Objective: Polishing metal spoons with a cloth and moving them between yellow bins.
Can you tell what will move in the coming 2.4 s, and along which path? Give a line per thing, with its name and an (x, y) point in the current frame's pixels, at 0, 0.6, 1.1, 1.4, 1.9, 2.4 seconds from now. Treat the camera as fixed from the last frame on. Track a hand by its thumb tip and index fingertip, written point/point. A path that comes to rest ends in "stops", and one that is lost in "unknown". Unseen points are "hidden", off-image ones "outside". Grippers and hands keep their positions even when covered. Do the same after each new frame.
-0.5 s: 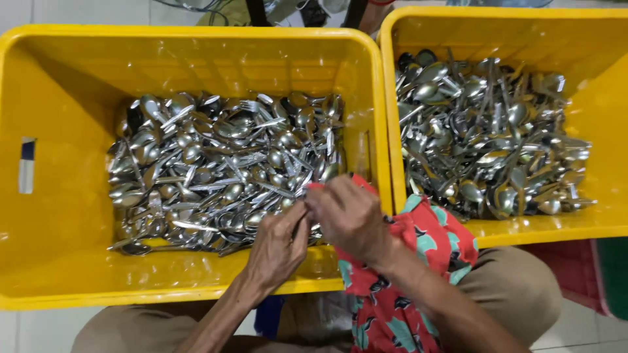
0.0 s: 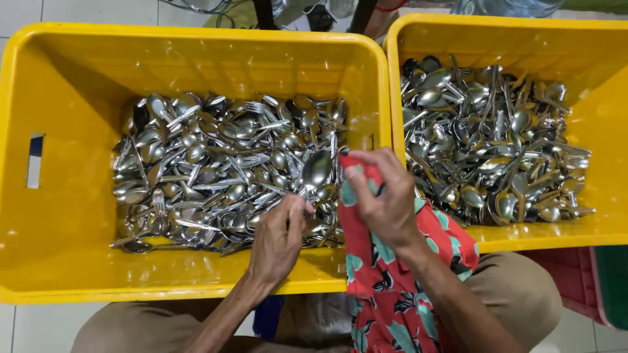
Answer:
metal spoon: (309, 188) (306, 185) (310, 193) (296, 189) (306, 192) (329, 202)
left hand: (296, 205)/(313, 213) (299, 202)/(314, 213) (314, 210)/(319, 222) (299, 205)/(306, 219) (307, 209)/(309, 226) (306, 215)/(309, 193)
right hand: (350, 167)/(348, 155) (378, 156)/(370, 158) (321, 204)/(318, 198) (345, 187)/(344, 201) (338, 209)/(340, 214) (331, 206)/(321, 193)

